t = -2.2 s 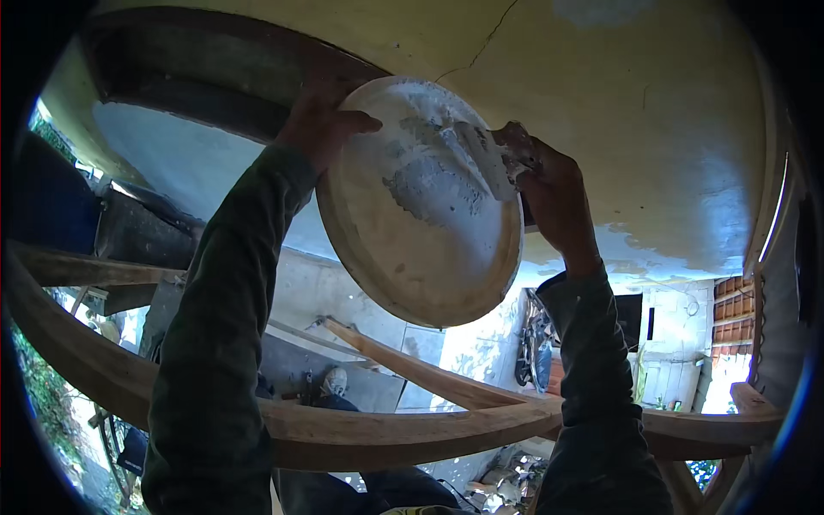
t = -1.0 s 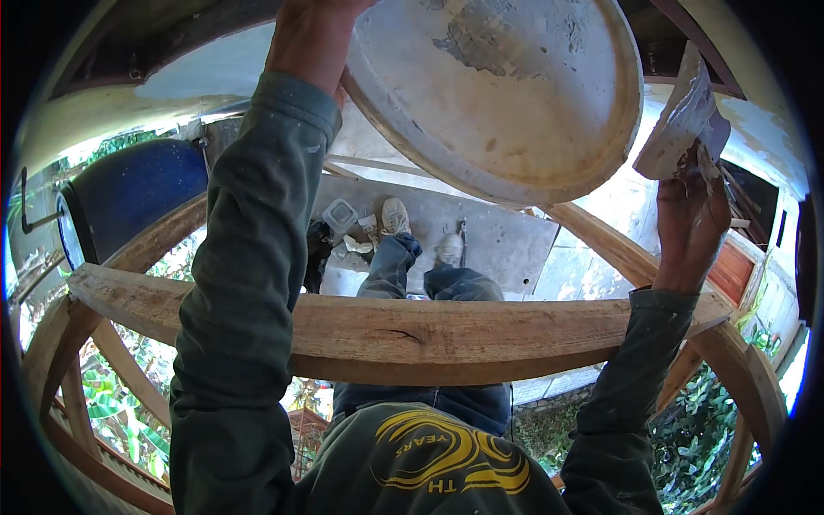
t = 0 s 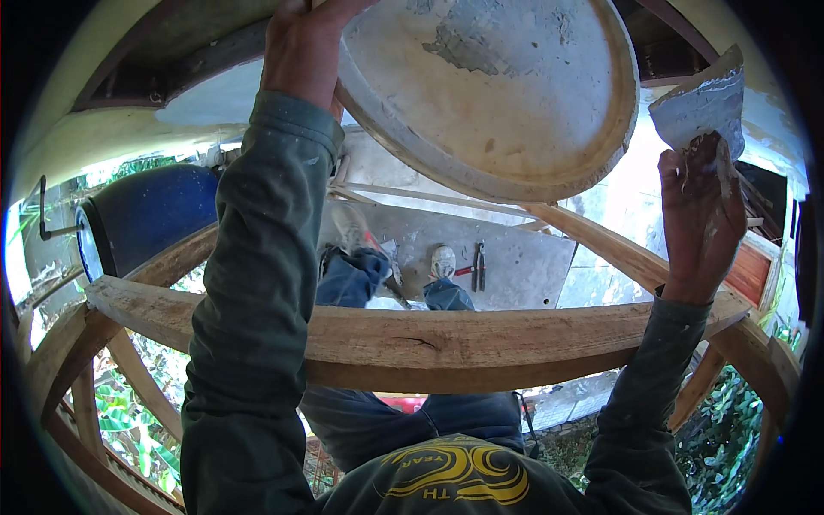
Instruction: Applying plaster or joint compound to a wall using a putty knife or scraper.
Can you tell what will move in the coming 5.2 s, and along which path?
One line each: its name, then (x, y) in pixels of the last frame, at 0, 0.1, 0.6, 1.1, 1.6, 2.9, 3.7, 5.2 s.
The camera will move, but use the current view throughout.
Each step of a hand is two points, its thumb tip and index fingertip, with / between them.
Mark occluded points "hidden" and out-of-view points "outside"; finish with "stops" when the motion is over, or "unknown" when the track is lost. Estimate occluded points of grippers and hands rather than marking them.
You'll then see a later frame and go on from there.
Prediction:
round white plastic lid tray: (487, 71) (487, 65) (472, 40) (504, 66) (481, 34) (416, 68) (383, 97) (371, 115)
flat plaster-covered scraper: (703, 113) (708, 115) (707, 140) (729, 153) (691, 32) hidden hidden hidden
left hand: outside outside (345, 22)/outside (383, 55)/(362, 4) (379, 1)/outside outside (323, 23)/(343, 2) (317, 57)/(343, 23)
right hand: (739, 181)/(716, 129) (743, 183)/(723, 130) (733, 190)/(722, 148) (750, 201)/(743, 166) (713, 80)/(722, 69) unknown

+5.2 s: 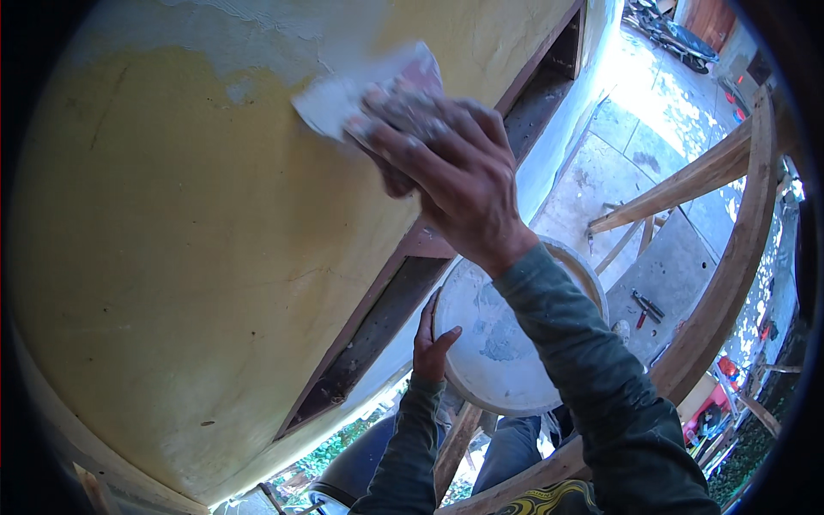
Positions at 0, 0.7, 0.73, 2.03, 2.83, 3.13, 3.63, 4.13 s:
round white plastic lid tray: (512, 330) hidden hidden (531, 263) (530, 273) (524, 268) (518, 253) (523, 270)
flat plaster-covered scraper: (371, 98) (443, 154) (449, 161) (428, 217) (544, 228) (531, 253) (522, 227) (460, 201)
right hand: (385, 166)/(365, 132) (452, 201)/(431, 178) (456, 201)/(436, 178) (458, 270)/(457, 222) (567, 244)/(557, 232) (558, 258)/(544, 252) (543, 241)/(529, 225) (471, 203)/(465, 203)

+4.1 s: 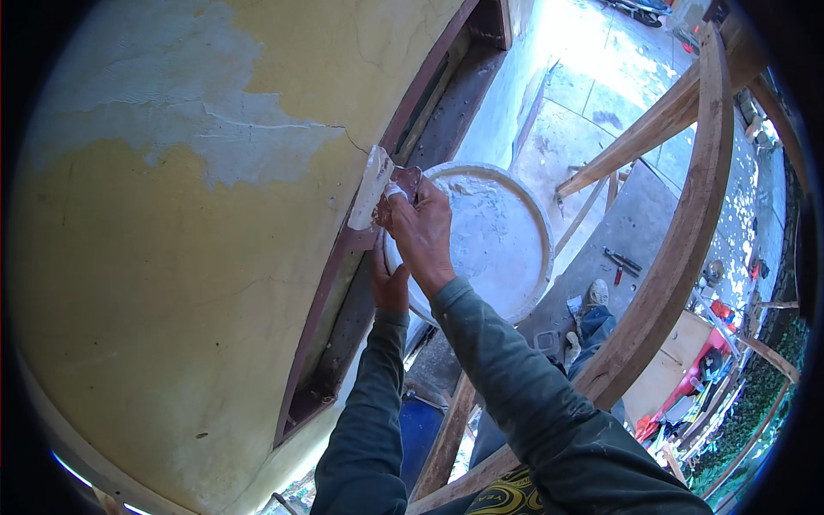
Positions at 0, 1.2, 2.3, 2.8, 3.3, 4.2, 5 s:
round white plastic lid tray: (470, 245) (478, 269) (481, 271) (489, 275) (487, 275) (495, 280) (484, 288)
flat plaster-covered scraper: (381, 189) (364, 144) (358, 130) (369, 228) (348, 135) (295, 197) (288, 245)
left hand: (407, 257)/(379, 232) (432, 277)/(406, 262) (426, 287)/(403, 268) (429, 291)/(404, 272) (430, 293)/(409, 274) (451, 291)/(416, 270) (433, 306)/(409, 276)
right hand: (391, 190)/(387, 191) (370, 187)/(373, 150) (365, 184)/(365, 142) (362, 255)/(352, 219) (357, 169)/(361, 130) (320, 216)/(296, 192) (308, 268)/(277, 239)

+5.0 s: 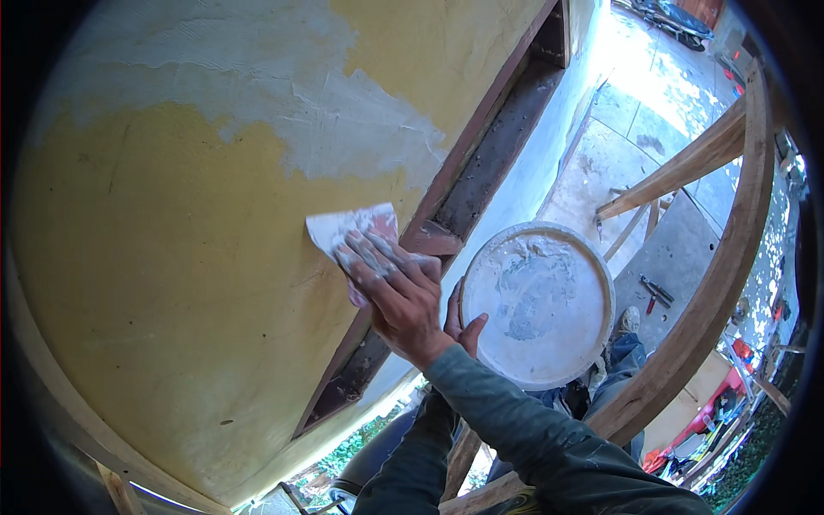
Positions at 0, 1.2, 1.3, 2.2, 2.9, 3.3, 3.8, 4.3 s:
round white plastic lid tray: (536, 305) (537, 288) (544, 286) (542, 273) (518, 302) (520, 300) (536, 297) (536, 300)
flat plaster-covered scraper: (360, 245) (422, 306) (521, 259) (534, 262) (443, 154) (400, 235) (430, 190) (419, 172)
left hand: (484, 318)/(464, 284) (483, 307)/(461, 272) (485, 301)/(463, 266) (484, 290)/(455, 253) (467, 309)/(444, 283) (474, 312)/(455, 288) (480, 310)/(457, 281) (490, 311)/(465, 282)
right hand: (377, 269)/(352, 238) (464, 353)/(443, 329) (550, 312)/(535, 287) (567, 274)/(551, 261) (455, 204)/(457, 165) (410, 268)/(407, 235) (421, 230)/(423, 191) (411, 223)/(413, 184)

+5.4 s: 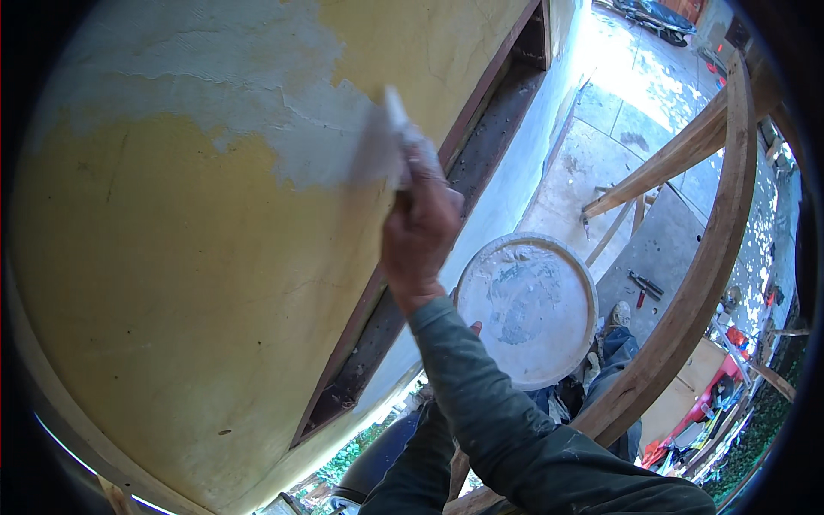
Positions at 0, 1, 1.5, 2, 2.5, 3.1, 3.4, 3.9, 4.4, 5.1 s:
round white plastic lid tray: (525, 312) (514, 296) (505, 293) (515, 298) (519, 302) (515, 279) (524, 279) (524, 281) (531, 276) (526, 284)
flat plaster-covered scraper: (399, 126) (405, 269) (598, 180) (597, 170) (468, 227) (412, 201) (473, 155) (426, 203) (404, 241) (403, 104)
left hand: (475, 327)/(451, 307) (436, 324)/(432, 295) (452, 320)/(420, 289) (468, 329)/(435, 302) (475, 338)/(444, 315) (470, 310)/(438, 285) (476, 311)/(446, 285) (479, 311)/(447, 288) (487, 320)/(460, 302) (480, 309)/(449, 285)
right hand: (396, 197)/(395, 154) (434, 330)/(430, 292) (621, 198)/(613, 165) (618, 194)/(607, 162) (493, 225)/(485, 225) (443, 179)/(427, 187) (510, 149)/(494, 150) (446, 228)/(440, 198) (422, 273)/(416, 241) (438, 155)/(421, 117)

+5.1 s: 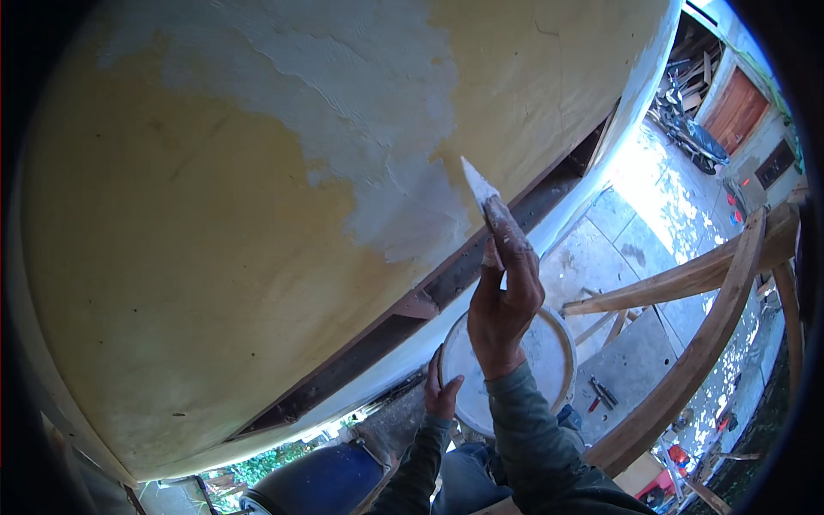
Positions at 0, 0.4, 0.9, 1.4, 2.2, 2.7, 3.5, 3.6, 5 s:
round white plastic lid tray: (507, 368) (508, 361) (520, 328) (515, 331) (546, 318) (538, 320) (512, 310) (508, 312) (488, 355)
flat plaster-covered scraper: (483, 196) (403, 274) (511, 189) (531, 286) (561, 262) (593, 279) (568, 157) (567, 156) (570, 142)
left hand: (460, 378)/(438, 347) (458, 373)/(438, 347) (469, 346)/(444, 315) (460, 351)/(434, 315) (495, 343)/(461, 298) (490, 341)/(462, 297) (457, 326)/(436, 288) (446, 323)/(429, 281) (403, 377)/(381, 340)
right hand: (493, 250)/(494, 215) (395, 314)/(394, 284) (530, 251)/(526, 209) (538, 317)/(540, 285) (581, 286)/(568, 273) (621, 292)/(609, 266) (575, 179)/(576, 157) (574, 179)/(574, 158) (572, 168)/(575, 148)

